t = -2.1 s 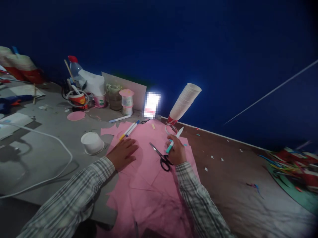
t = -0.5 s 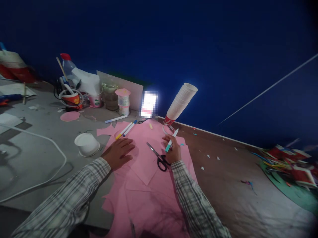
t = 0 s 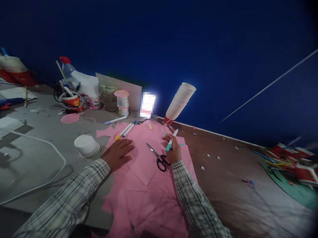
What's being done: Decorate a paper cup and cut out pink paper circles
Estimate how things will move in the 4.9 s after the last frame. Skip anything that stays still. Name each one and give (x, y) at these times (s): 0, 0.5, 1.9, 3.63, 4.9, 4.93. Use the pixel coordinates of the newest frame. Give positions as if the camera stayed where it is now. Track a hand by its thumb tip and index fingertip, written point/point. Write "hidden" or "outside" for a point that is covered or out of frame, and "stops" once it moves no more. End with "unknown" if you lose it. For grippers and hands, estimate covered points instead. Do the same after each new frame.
white marker with teal cap: (172, 140) (170, 142) (158, 156) (155, 161) (153, 163) (153, 163)
left hand: (131, 155)/(134, 147) (131, 156)/(134, 147) (122, 143)/(125, 139) (129, 151)/(130, 145) (162, 129)/(167, 130) (163, 129)/(166, 131)
right hand: (165, 141)/(165, 136) (163, 141)/(163, 137) (154, 155)/(151, 150) (153, 161)/(146, 155) (147, 162)/(143, 157) (147, 162)/(142, 157)

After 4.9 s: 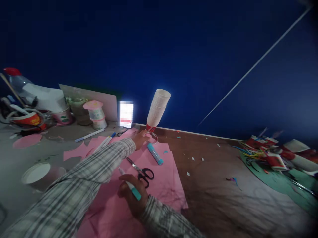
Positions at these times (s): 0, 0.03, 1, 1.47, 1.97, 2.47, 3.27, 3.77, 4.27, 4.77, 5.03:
white marker with teal cap: (130, 185) (130, 185) (142, 172) (145, 168) (137, 179) (134, 182) (133, 184) (133, 184) (144, 174) (142, 176) (141, 177)
metal bangle ring: (152, 138) (152, 138) (115, 182) (124, 186) (125, 186) (125, 187) stops
left hand: (143, 140)/(149, 140) (144, 139)/(149, 140) (102, 189)/(109, 187) (112, 192)/(120, 193) (113, 194)/(120, 175) (110, 192)/(118, 172) (110, 190)/(118, 174) (110, 189)/(118, 175) (111, 196)/(119, 175) (111, 191)/(119, 175) (111, 192)/(119, 176)
right hand: (122, 187)/(117, 181) (122, 187)/(117, 180) (136, 171)/(135, 164) (139, 168)/(138, 161) (127, 195)/(128, 171) (123, 203)/(124, 176) (124, 206)/(123, 178) (123, 206)/(123, 178) (133, 193)/(136, 166) (133, 194)/(132, 169) (132, 195)/(132, 170)

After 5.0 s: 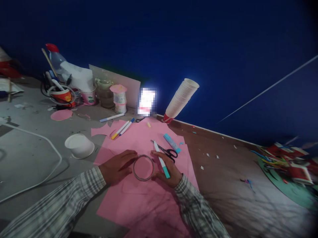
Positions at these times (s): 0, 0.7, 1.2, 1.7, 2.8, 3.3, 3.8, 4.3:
white marker with teal cap: (161, 160) (162, 160) (157, 163) (154, 164) (163, 160) (188, 158) (173, 159) (173, 161)
left hand: (132, 168)/(138, 156) (133, 166)/(138, 157) (135, 173)/(139, 157) (136, 177)/(139, 156) (141, 181)/(146, 157) (138, 178)/(149, 155) (141, 176)/(148, 159) (140, 177)/(148, 159)
right hand: (153, 174)/(153, 153) (152, 173)/(153, 152) (149, 180)/(150, 155) (145, 182)/(146, 159) (154, 175)/(154, 153) (186, 159)/(179, 147) (178, 155)/(167, 152) (178, 157)/(166, 153)

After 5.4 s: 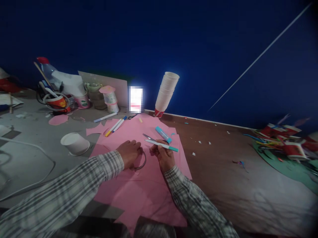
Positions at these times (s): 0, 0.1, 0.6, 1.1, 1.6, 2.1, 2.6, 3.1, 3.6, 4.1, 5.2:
white marker with teal cap: (162, 145) (162, 145) (161, 146) (161, 146) (159, 146) (158, 143) (157, 143) (157, 142) (157, 142) (157, 141) (162, 155)
right hand: (159, 145)/(157, 142) (159, 145)/(157, 142) (158, 145)/(156, 142) (158, 144)/(156, 143) (154, 142)/(154, 146) (153, 140)/(152, 148) (152, 140)/(153, 148) (152, 140)/(152, 147) (151, 140)/(152, 147) (151, 139)/(151, 146) (156, 153)/(154, 158)

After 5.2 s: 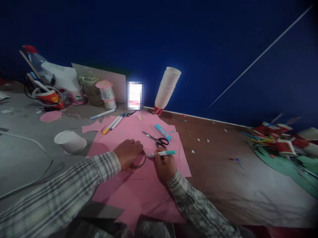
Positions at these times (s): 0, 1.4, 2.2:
white marker with teal cap: (162, 153) (130, 196) (154, 190)
right hand: (156, 152)/(154, 157) (126, 182)/(122, 179) (147, 183)/(144, 182)

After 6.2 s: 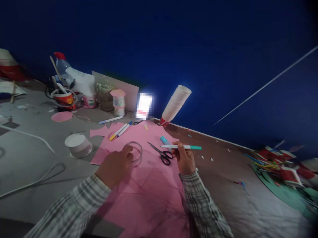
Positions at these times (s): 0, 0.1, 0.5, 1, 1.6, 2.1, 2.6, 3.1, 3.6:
white marker with teal cap: (181, 147) (180, 148) (178, 150) (167, 159) (162, 161) (160, 159) (147, 163) (147, 163) (154, 159)
metal bangle ring: (133, 154) (126, 145) (107, 131) stops
left hand: (127, 160)/(131, 161) (123, 152)/(125, 153) (108, 135)/(108, 129) (117, 167)/(117, 169) (128, 158)/(130, 157) (130, 152)/(135, 153) (130, 153)/(132, 150) (132, 152)/(133, 151) (130, 151)/(129, 150)
right hand: (179, 144)/(172, 145) (178, 144)/(171, 145) (175, 146)/(170, 143) (161, 157)/(159, 149) (156, 160)/(153, 151) (155, 158)/(150, 150) (151, 159)/(144, 155) (148, 162)/(149, 150) (153, 162)/(153, 150)

